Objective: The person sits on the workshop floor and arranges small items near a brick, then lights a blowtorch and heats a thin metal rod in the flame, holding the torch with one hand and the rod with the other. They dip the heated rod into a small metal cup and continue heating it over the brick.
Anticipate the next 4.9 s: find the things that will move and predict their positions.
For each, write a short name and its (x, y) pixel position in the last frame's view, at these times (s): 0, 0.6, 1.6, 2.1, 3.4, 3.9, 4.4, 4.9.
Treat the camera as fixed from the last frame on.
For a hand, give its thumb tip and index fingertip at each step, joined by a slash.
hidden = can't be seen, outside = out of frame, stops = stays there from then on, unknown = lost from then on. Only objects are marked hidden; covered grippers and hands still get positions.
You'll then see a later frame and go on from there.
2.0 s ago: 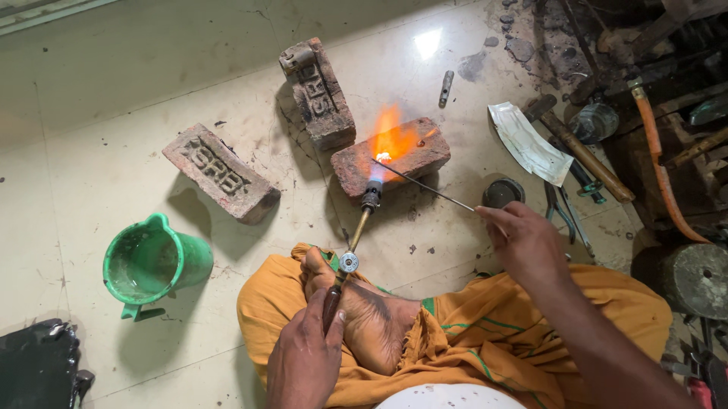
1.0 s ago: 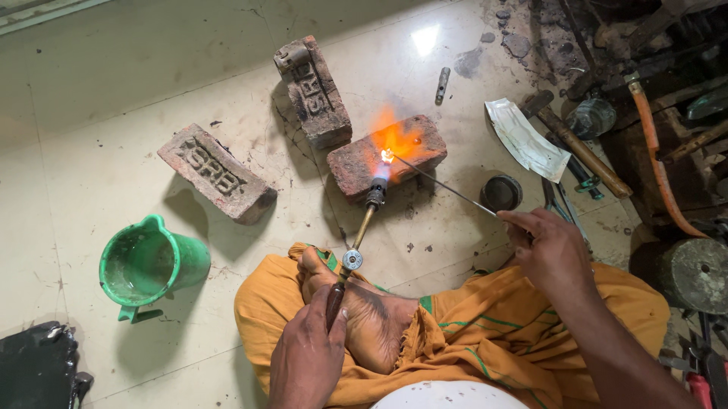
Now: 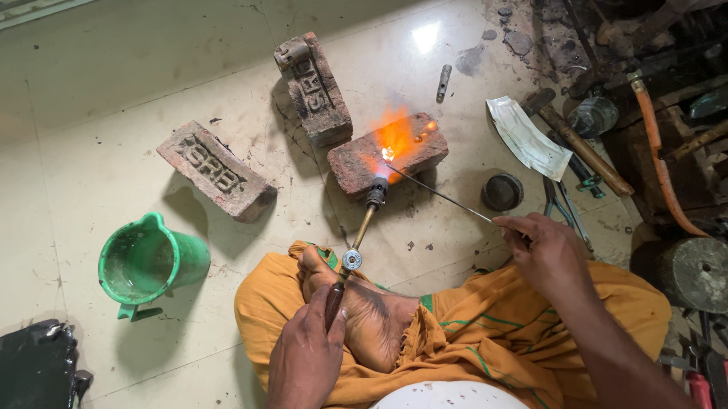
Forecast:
long thin metal rod: (452, 201) (456, 193) (458, 180) (457, 185) stops
right hand: (509, 235)/(499, 221) (509, 228)/(503, 214) (508, 214)/(503, 203) (509, 219)/(501, 207) (511, 219)/(502, 207) (507, 219)/(497, 207) stops

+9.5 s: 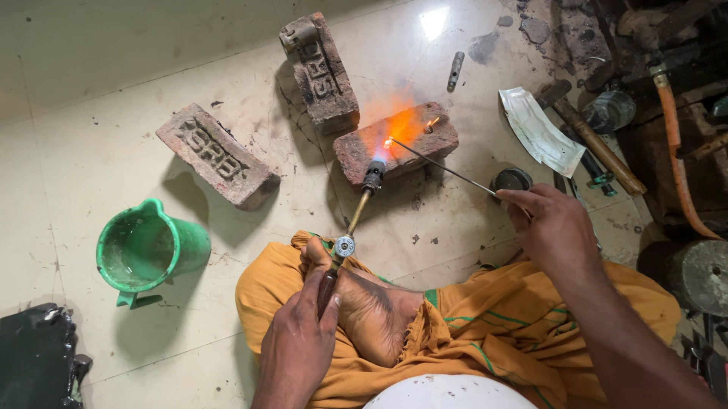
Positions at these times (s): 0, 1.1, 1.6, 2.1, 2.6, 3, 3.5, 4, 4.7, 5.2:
blowtorch with brass neck and wooden handle: (350, 229) (351, 231) (342, 236) (325, 241) (342, 241) (348, 235) (347, 239) (350, 236) (342, 231) (332, 234)
long thin metal rod: (457, 175) (434, 238) (432, 245) stops
metal tweezers: (573, 190) (573, 190) (573, 190) (573, 190) (638, 184) (556, 204) (554, 205) (517, 202) (527, 216) (533, 224)
small dark metal cup: (511, 183) (511, 183) (511, 183) (511, 183) (511, 183) (511, 183) (511, 183) (511, 183) (511, 183) (539, 176)
left hand: (336, 298)/(320, 264) (336, 302)/(319, 268) (326, 305)/(313, 274) (308, 309)/(296, 278) (324, 309)/(310, 277) (333, 305)/(317, 270) (331, 309)/(317, 277) (334, 306)/(320, 274) (329, 302)/(313, 271) (318, 303)/(304, 272)
right hand: (511, 208)/(500, 193) (450, 280)/(450, 260) (596, 217)/(594, 205) (587, 211)/(586, 208) (584, 216)/(606, 208) (530, 235)/(525, 220) (562, 232)/(569, 220) (530, 223)/(529, 219) (481, 201)/(472, 183) (545, 187)/(546, 191)

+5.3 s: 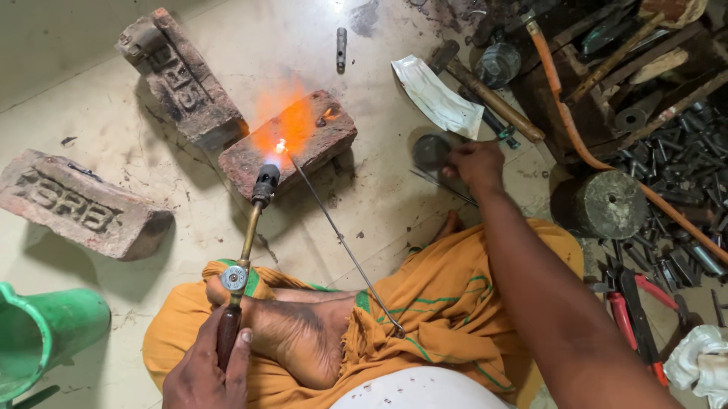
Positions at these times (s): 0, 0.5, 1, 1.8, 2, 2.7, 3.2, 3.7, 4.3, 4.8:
blowtorch with brass neck and wooden handle: (243, 257) (244, 256) (242, 259) (223, 261) (245, 253) (274, 250) (246, 257) (259, 252) (261, 250) (252, 258)
metal tweezers: (444, 186) (444, 186) (444, 186) (444, 186) (444, 186) (444, 186) (444, 186) (446, 193) (408, 178) (432, 180)
small dark metal cup: (431, 153) (387, 196) (385, 189) stops
left hand: (244, 333)/(221, 305) (242, 331)/(223, 304) (238, 337)/(218, 310) (221, 323)/(208, 297) (234, 330)/(217, 303) (263, 325)/(246, 289) (239, 331)/(219, 303) (251, 328)/(232, 293) (257, 330)/(233, 299) (246, 330)/(224, 303)
right hand: (448, 157)/(450, 156) (409, 190)/(407, 185) (506, 166)/(500, 158) (700, 236)/(702, 230) (590, 242)/(580, 232) (576, 317)/(623, 296) (535, 230)/(531, 215) (491, 217)/(484, 206) (420, 174)/(415, 167) (443, 188)/(443, 181)

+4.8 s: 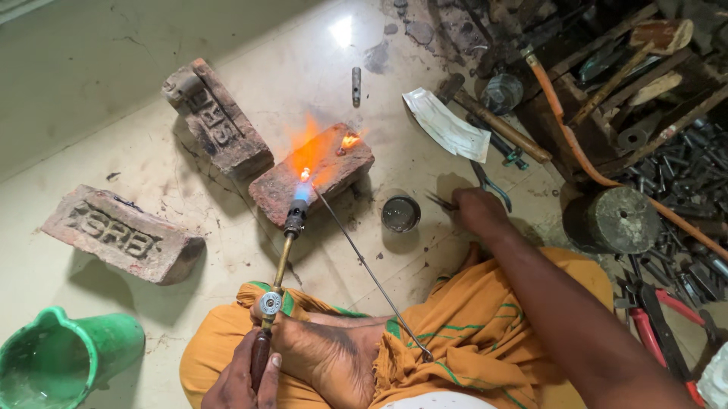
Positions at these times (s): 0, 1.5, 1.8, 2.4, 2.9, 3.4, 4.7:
blowtorch with brass neck and wooden handle: (278, 284) (274, 281) (273, 281) (230, 281) (232, 283) (235, 285) (240, 282)
metal tweezers: (446, 204) (432, 198) (431, 197) (333, 181) (317, 182) (324, 195) (312, 192)
left hand: (272, 355)/(251, 328) (274, 357)/(250, 329) (273, 358)/(249, 330) (239, 359)/(213, 334) (241, 359)/(215, 337) (243, 361)/(217, 338) (246, 360)/(221, 332)
right hand: (455, 212)/(455, 205) (442, 202)/(439, 194) (442, 201)/(439, 194) (358, 185)/(352, 177) (349, 184)/(341, 176) (362, 199)/(348, 181) (353, 200)/(344, 186)

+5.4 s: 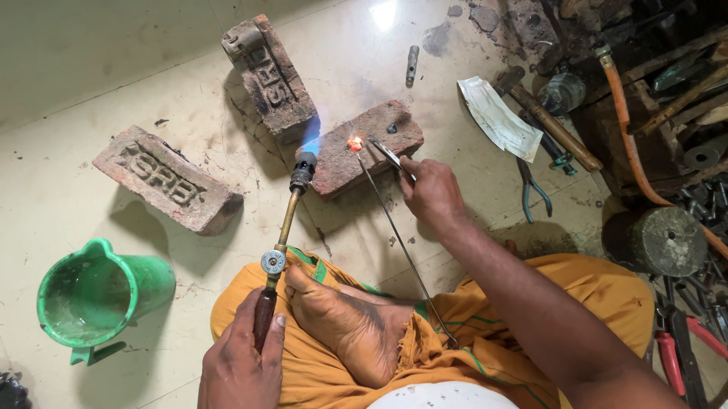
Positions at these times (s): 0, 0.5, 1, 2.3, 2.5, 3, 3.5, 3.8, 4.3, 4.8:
blowtorch with brass neck and wooden handle: (281, 242) (279, 242) (286, 241) (314, 239) (316, 238) stops
long thin metal rod: (405, 249) (405, 249) (405, 249) (397, 223) (421, 195) (425, 183) (427, 175) stops
metal tweezers: (392, 159) (375, 158) (392, 156) (501, 205) stops
left hand: (281, 314)/(256, 289) (277, 314)/(253, 289) (287, 309)/(264, 284) (300, 315)/(279, 279) (302, 312)/(282, 279) (307, 308)/(287, 272) (308, 306)/(288, 273) (305, 307)/(286, 273) stops
right hand: (403, 174)/(402, 158) (388, 176)/(384, 164) (400, 174)/(399, 158) (407, 249)/(403, 234) (445, 230)/(441, 213) (456, 211)/(444, 188) (459, 198)/(448, 181) (452, 187)/(444, 176) (458, 198)/(448, 183) (458, 198)/(449, 182)

